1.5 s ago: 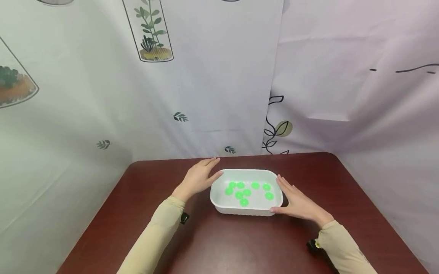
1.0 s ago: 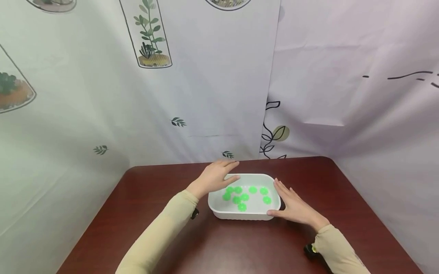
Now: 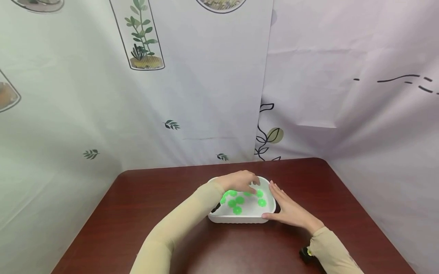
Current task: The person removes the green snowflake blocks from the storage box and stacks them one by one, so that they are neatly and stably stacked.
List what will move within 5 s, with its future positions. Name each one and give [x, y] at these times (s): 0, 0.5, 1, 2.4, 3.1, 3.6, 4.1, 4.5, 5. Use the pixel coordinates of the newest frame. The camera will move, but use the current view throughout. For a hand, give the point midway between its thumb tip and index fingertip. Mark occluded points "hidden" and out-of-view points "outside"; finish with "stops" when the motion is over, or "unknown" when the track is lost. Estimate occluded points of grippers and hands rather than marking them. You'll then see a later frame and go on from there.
green snowflake block: [262, 202] [262, 202] [262, 202] [265, 200] [254, 179] [220, 162] [190, 161] [187, 173] [185, 186]
left hand: [256, 192] [258, 199] [258, 203] [262, 200] [251, 178] [215, 161] [184, 160] [180, 171] [178, 186]

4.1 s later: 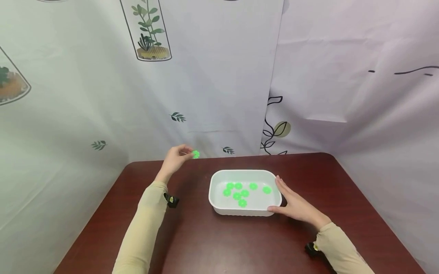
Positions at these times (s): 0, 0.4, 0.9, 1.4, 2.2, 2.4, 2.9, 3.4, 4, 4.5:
green snowflake block: [196, 155] [193, 166] [191, 179] [189, 183] stops
left hand: [190, 153] [186, 164] [184, 179] [184, 182] [184, 184] [185, 181] [206, 168] [239, 164] [265, 177] [267, 187]

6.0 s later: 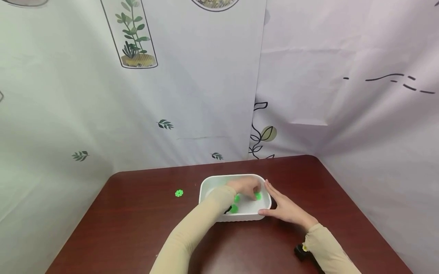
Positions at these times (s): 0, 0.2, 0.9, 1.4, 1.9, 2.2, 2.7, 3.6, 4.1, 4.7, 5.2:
green snowflake block: [258, 196] [258, 197] [258, 196] [257, 192] [246, 180] [229, 171] [192, 177] [176, 184] [179, 190] stops
left hand: [255, 199] [255, 199] [253, 196] [254, 191] [244, 179] [225, 171] [187, 176] [168, 184] [173, 188] stops

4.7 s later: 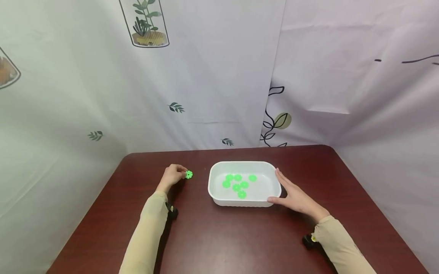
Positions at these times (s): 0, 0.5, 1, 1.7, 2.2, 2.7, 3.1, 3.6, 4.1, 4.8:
left hand: [181, 174] [181, 172] [181, 173] [181, 173] [181, 172] [185, 160] [213, 150] [243, 151] [255, 164] [255, 179]

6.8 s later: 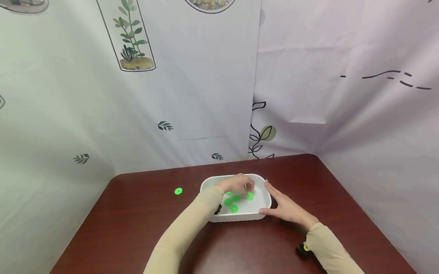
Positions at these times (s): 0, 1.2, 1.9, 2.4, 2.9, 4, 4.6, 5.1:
green snowflake block: [250, 196] [245, 177] [222, 166] [198, 162] [183, 167] [178, 188] stops
left hand: [246, 196] [243, 175] [218, 164] [193, 160] [177, 166] [171, 187] stops

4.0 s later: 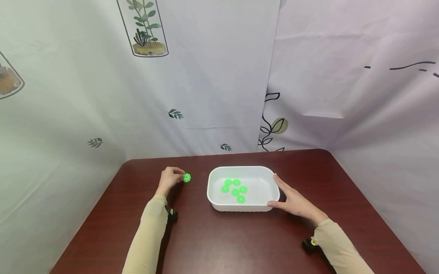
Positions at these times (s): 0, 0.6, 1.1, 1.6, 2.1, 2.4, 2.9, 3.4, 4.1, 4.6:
left hand: [179, 176] [179, 178] [179, 178] [180, 174] [199, 159] [214, 153] [233, 159] [243, 170] [245, 180] [245, 186]

